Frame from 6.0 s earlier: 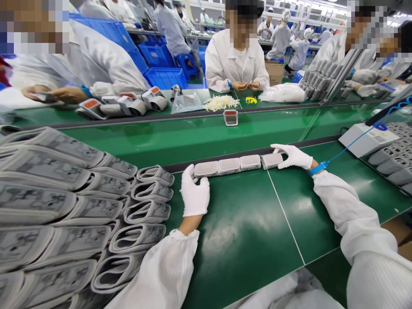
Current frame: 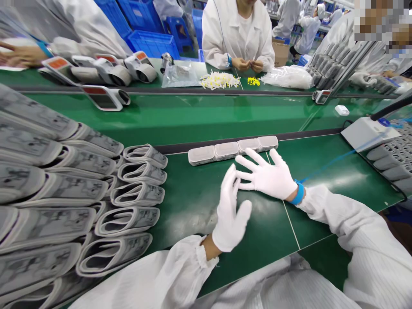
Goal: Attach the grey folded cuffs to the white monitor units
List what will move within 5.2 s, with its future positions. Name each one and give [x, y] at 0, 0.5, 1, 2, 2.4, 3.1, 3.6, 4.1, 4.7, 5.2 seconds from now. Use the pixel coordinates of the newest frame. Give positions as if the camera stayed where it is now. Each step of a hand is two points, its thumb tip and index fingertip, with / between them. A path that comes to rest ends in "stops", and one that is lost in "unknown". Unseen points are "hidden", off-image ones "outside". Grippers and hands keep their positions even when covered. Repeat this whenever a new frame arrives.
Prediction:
white monitor unit: [342, 110] [342, 110] [342, 110] [342, 110] [342, 110] [342, 110] [311, 110] [301, 111] [241, 194] [240, 188]
left hand: [248, 199]/[235, 172] [211, 163]/[238, 161] [214, 163]/[241, 164] [249, 182]/[253, 182] [249, 180]/[253, 178] [249, 181]/[254, 181] [253, 183]/[258, 186] [254, 183]/[259, 185] [240, 176]/[246, 169] [241, 185]/[235, 159]
right hand: [265, 154]/[244, 154] [275, 148]/[258, 150] [275, 144]/[250, 154] unknown

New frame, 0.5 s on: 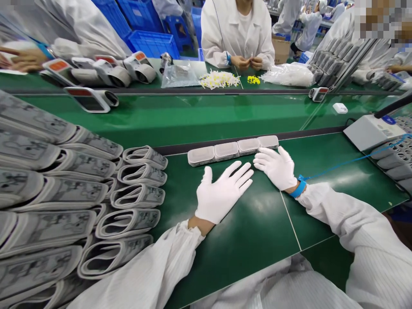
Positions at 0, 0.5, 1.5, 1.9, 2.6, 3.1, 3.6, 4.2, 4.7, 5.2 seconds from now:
grey folded cuff: [268, 142] [268, 142] [268, 142] [268, 142] [268, 142] [268, 142] [268, 142] [268, 142] [268, 142] [279, 144]
white monitor unit: [340, 108] [340, 108] [340, 108] [340, 108] [340, 108] [311, 108] [303, 108] [241, 200] [240, 193] [231, 191]
left hand: [212, 163]/[238, 161] [214, 164]/[241, 164] [250, 183]/[254, 182] [249, 181]/[254, 179] [249, 182]/[255, 182] [253, 183]/[259, 186] [255, 183]/[260, 186] [240, 177]/[246, 170] [242, 186]/[236, 159] [222, 165]/[232, 163]
right hand: [276, 148]/[259, 150] [276, 144]/[251, 154] unknown

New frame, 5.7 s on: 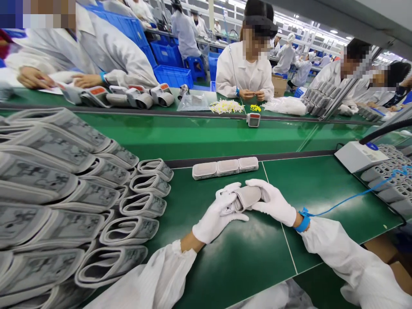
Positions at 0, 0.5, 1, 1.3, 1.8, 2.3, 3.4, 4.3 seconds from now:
grey folded cuff: [248, 197] [258, 190] [257, 191] [252, 199] [249, 204] [246, 208] [245, 217] [242, 217]
white monitor unit: [230, 204] [234, 205] [233, 202] [235, 204] [233, 207] [234, 206] [241, 197] [242, 195]
left hand: [237, 194]/[238, 185] [234, 191]/[237, 185] [226, 188]/[237, 186] [228, 194]/[236, 188] [231, 197]/[238, 191] [231, 198]/[240, 193] [238, 210]/[241, 197] [238, 197]/[241, 198]
right hand: [251, 207]/[249, 183] [262, 197]/[254, 172] [257, 203]/[254, 177] [249, 221]/[251, 183] [247, 222]/[248, 182] [244, 224]/[244, 186] [253, 205]/[245, 193] [245, 209]/[246, 208]

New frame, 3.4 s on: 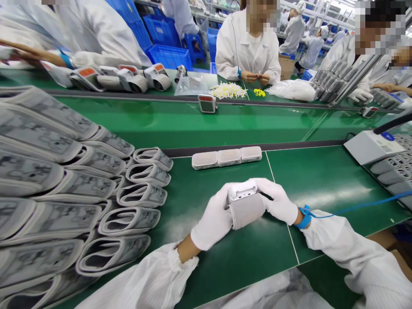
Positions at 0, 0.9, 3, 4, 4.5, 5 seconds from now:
grey folded cuff: [247, 210] [246, 209] [237, 106] stops
white monitor unit: [243, 191] [246, 187] [236, 97] stops
left hand: [240, 202]/[244, 189] [240, 189]/[243, 189] [245, 191]/[252, 175] [259, 230]/[273, 219] [255, 226]/[273, 219] [260, 230]/[274, 220]
right hand: [256, 197]/[248, 184] [248, 201]/[249, 200] [259, 122]/[270, 112] [254, 161]/[259, 136] [259, 157]/[267, 133] [263, 157]/[269, 134]

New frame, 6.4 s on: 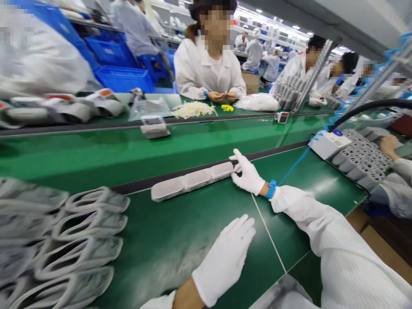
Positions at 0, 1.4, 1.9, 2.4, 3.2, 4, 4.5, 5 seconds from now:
right hand: [236, 174]/[235, 149] [214, 214]/[204, 205] [214, 214]/[204, 206] [213, 213]/[206, 205] [216, 212]/[210, 207] [217, 209]/[208, 212] [214, 215]/[209, 208] [218, 209]/[213, 205]

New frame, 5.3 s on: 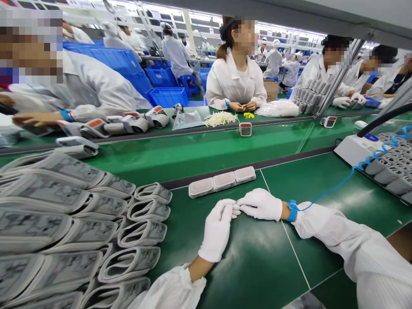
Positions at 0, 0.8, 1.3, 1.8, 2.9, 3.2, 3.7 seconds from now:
left hand: [232, 205]/[235, 205] [238, 210]/[241, 204] [242, 212]/[246, 205] [242, 211]/[246, 208] [243, 213]/[247, 216] [242, 212]/[245, 210] [240, 212]/[244, 206]
right hand: [240, 208]/[238, 207] [243, 206]/[243, 209] [246, 205]/[248, 210] [247, 208]/[249, 211] [244, 209]/[237, 208] [244, 207]/[235, 203] [238, 207]/[237, 204]

